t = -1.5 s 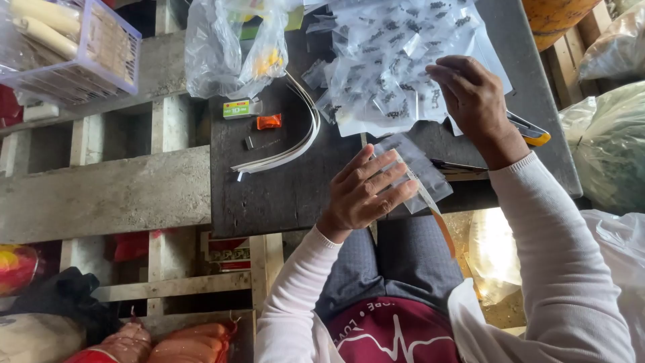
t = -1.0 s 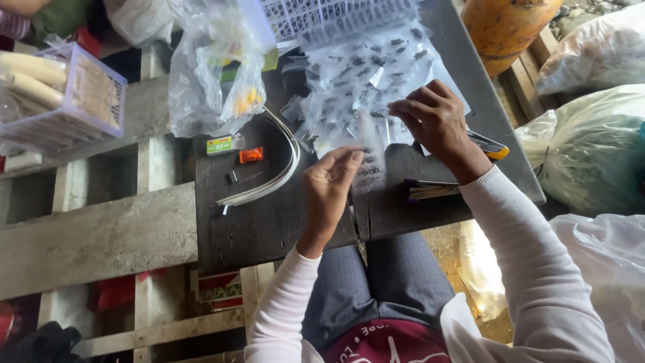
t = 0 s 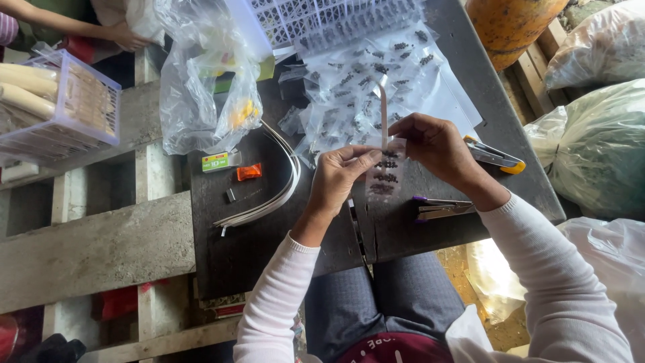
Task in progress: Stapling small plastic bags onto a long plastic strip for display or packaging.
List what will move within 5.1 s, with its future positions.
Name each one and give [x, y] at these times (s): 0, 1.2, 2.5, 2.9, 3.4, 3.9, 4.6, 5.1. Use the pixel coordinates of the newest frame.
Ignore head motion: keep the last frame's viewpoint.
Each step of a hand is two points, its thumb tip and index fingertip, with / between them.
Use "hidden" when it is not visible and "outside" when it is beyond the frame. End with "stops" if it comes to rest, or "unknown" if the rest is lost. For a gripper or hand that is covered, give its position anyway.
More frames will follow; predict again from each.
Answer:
long strip with small bags attached: [384, 169] [395, 179] [386, 176] [389, 176] [391, 174] [416, 188] [401, 181] [373, 167]
purple stapler: [443, 208] [443, 208] [443, 208] [443, 208] [443, 208] [443, 208] [443, 208] [429, 209]
small clear bag of dark bits: [391, 151] [400, 156] [392, 160] [394, 161] [395, 161] [419, 173] [405, 168] [375, 152]
left hand: [384, 152]/[383, 148] [396, 166]/[395, 164] [389, 162]/[389, 160] [391, 163]/[391, 161] [387, 167]/[389, 160] [413, 175]/[415, 174] [400, 171]/[399, 168] [372, 153]/[372, 150]
right hand: [396, 145]/[388, 130] [400, 151]/[405, 144] [397, 141]/[397, 141] [398, 152]/[400, 151] [437, 149]/[428, 145] [416, 160]/[411, 158] [448, 185]/[451, 175] [417, 228]/[420, 193]

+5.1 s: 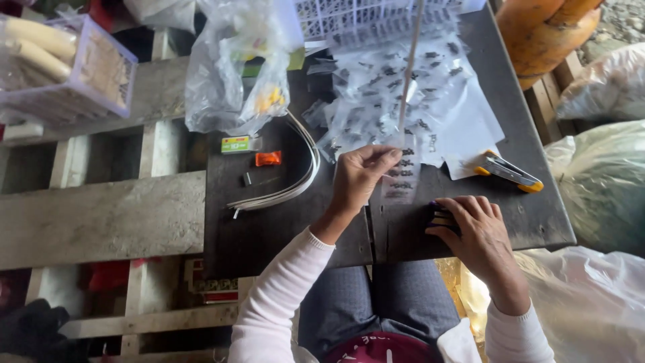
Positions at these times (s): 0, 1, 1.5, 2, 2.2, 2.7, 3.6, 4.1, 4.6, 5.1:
long strip with small bags attached: [401, 166] [425, 182] [422, 184] [420, 187] [421, 187] [420, 189] [420, 190] [409, 174] [392, 159] [409, 167]
purple stapler: [445, 216] [488, 163] [467, 170] [450, 172] [449, 173] [445, 174] [444, 175] [460, 190] [453, 202] [453, 202]
small clear bag of dark bits: [405, 151] [432, 168] [431, 170] hidden hidden hidden hidden [416, 159] [395, 143] [411, 156]
left hand: [402, 152]/[401, 149] [428, 171]/[426, 167] [427, 175]/[425, 169] [426, 180]/[429, 168] [426, 182]/[428, 167] [426, 181]/[428, 169] [429, 180]/[429, 170] [410, 162]/[409, 159] [390, 143]/[389, 142] [400, 159]/[403, 156]
right hand: [432, 233]/[439, 199] [455, 180]/[464, 137] [437, 188]/[444, 147] [428, 192]/[430, 156] [427, 190]/[430, 161] [429, 190]/[430, 164] [427, 183]/[431, 163] [442, 207]/[446, 175] [428, 144]/[448, 121] [440, 142]/[439, 136]

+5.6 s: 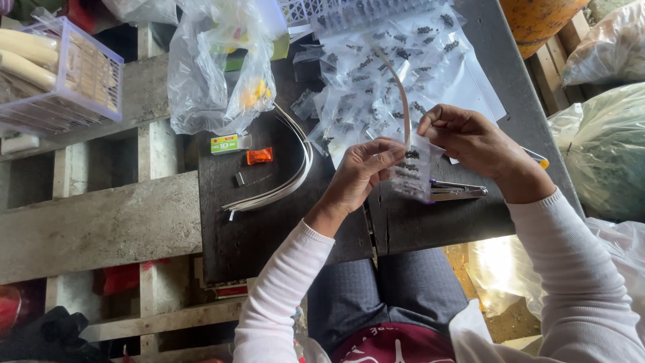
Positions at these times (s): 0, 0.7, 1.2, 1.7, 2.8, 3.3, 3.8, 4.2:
long strip with small bags attached: [409, 161] [409, 166] [412, 168] [410, 169] [411, 171] [404, 172] [403, 171] [394, 163]
small clear bag of dark bits: [433, 128] [449, 123] [413, 141] [414, 143] [416, 145] [410, 148] [406, 149] [397, 141]
left hand: [403, 151]/[408, 151] [405, 157]/[407, 149] [414, 159]/[412, 152] [412, 153]/[411, 146] [411, 164]/[411, 147] [408, 152]/[404, 144] [405, 148]/[402, 145] [391, 148]/[392, 141]
right hand: [425, 133]/[420, 130] [448, 115]/[447, 112] [410, 136]/[418, 130] [412, 137]/[420, 129] [417, 134]/[421, 129] [404, 141]/[411, 136] [402, 143]/[407, 136] [437, 143]/[432, 138]

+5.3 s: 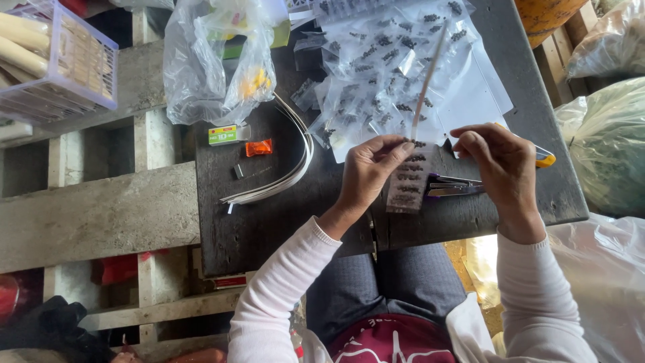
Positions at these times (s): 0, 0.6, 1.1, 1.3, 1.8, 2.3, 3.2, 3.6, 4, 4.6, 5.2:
long strip with small bags attached: [411, 163] [409, 162] [412, 163] [412, 164] [417, 169] [414, 177] [414, 179] [417, 183] [416, 180] [400, 164] [401, 165]
purple stapler: [456, 187] [456, 187] [456, 183] [480, 157] [467, 138] [447, 148] [438, 153] [439, 157] [457, 160] [460, 175] [460, 175]
small clear bag of dark bits: [415, 143] [411, 140] [416, 142] [416, 143] [426, 149] hidden hidden hidden [428, 156] [407, 141] [408, 144]
left hand: [417, 146]/[413, 142] [405, 148]/[407, 139] [408, 151]/[409, 139] [410, 152]/[411, 141] [417, 158]/[420, 144] [418, 159]/[422, 142] [417, 162]/[421, 144] [419, 167]/[426, 150] [420, 163]/[422, 156] [398, 143]/[400, 143] [398, 145]/[402, 143]
right hand: [462, 132]/[452, 136] [439, 173]/[444, 158] [445, 195]/[455, 169] [482, 180]/[483, 148] [440, 162]/[446, 122] [422, 167]/[423, 135] [421, 167]/[426, 137] [421, 167]/[430, 144] [439, 177]/[441, 142] [428, 63]/[412, 60] [422, 49]/[410, 43]

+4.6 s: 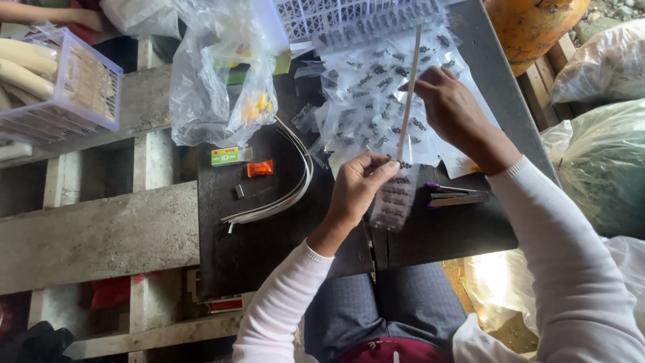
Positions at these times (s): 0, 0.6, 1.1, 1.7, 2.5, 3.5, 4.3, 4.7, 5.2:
long strip with small bags attached: [397, 186] [398, 187] [408, 191] [414, 191] [409, 192] [414, 197] stops
small clear bag of dark bits: [403, 164] [405, 167] [414, 173] [420, 174] [414, 170] hidden hidden hidden hidden
small clear bag of dark bits: hidden [411, 76] [407, 95] [431, 153] [460, 142] [420, 164] stops
left hand: [395, 166]/[397, 166] [396, 168]/[399, 166] [411, 174]/[406, 170] [413, 176]/[412, 170] [406, 175]/[405, 168] [407, 175]/[412, 172] [413, 180]/[418, 171] [414, 172]/[412, 168] [413, 170]/[412, 166]
right hand: [421, 92]/[406, 90] [415, 80]/[403, 75] [409, 107]/[409, 105] [428, 156]/[422, 147] [457, 132]/[459, 130] [414, 160]/[418, 158] [415, 164]/[418, 162] [414, 162]/[416, 156] [414, 161]/[415, 154]

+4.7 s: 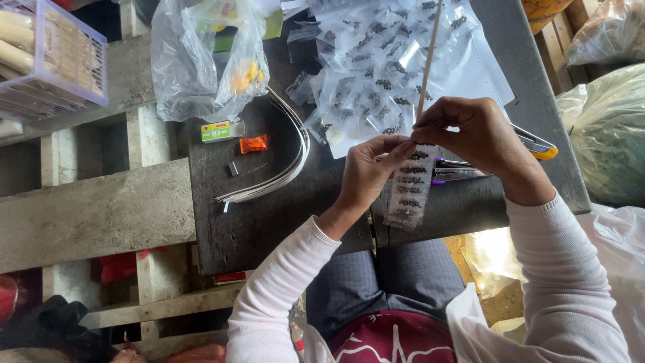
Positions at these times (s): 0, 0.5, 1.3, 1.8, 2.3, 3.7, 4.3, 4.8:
long strip with small bags attached: [411, 175] [413, 176] [394, 159] [404, 168] [414, 178] [414, 181] [416, 186] [420, 187]
small clear bag of dark bits: [420, 141] [422, 141] [394, 124] [411, 133] [424, 146] [424, 150] [425, 150] [428, 154]
left hand: [417, 145]/[415, 141] [416, 143]/[414, 139] [385, 130]/[382, 125] [396, 132]/[395, 129] [421, 149]/[419, 142] [419, 148]/[416, 144] [421, 151]/[421, 146] [426, 153]/[424, 148]
right hand: [417, 134]/[419, 128] [417, 133]/[419, 125] [410, 186]/[419, 144] [424, 170]/[433, 130] [423, 140]/[420, 137] [432, 141]/[433, 137] [428, 141]/[430, 143] [424, 143]/[425, 144]

